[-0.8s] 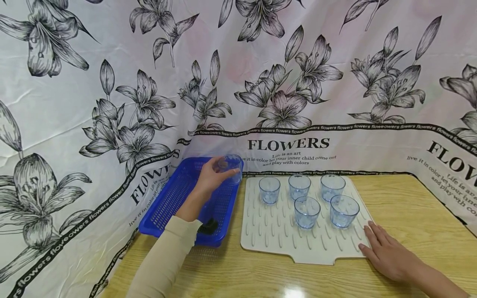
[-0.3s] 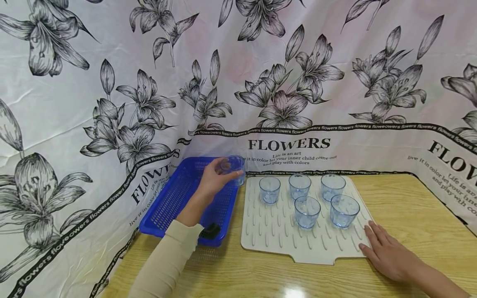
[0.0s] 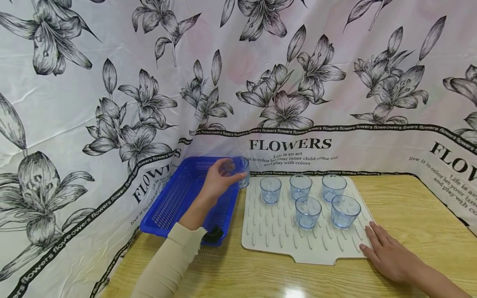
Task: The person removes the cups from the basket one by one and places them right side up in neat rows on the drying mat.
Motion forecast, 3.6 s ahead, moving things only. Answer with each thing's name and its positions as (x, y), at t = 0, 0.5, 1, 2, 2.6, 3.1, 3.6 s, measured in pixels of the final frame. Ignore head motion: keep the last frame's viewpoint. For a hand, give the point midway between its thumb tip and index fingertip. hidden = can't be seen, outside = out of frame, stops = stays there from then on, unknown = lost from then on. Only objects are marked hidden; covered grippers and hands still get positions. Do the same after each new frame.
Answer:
clear blue glass cup: (238, 171) (247, 176) (252, 185) (266, 198) (270, 205) (272, 209) (273, 212)
left hand: (242, 167) (250, 172) (257, 180) (270, 192) (274, 200) (277, 204) (277, 206)

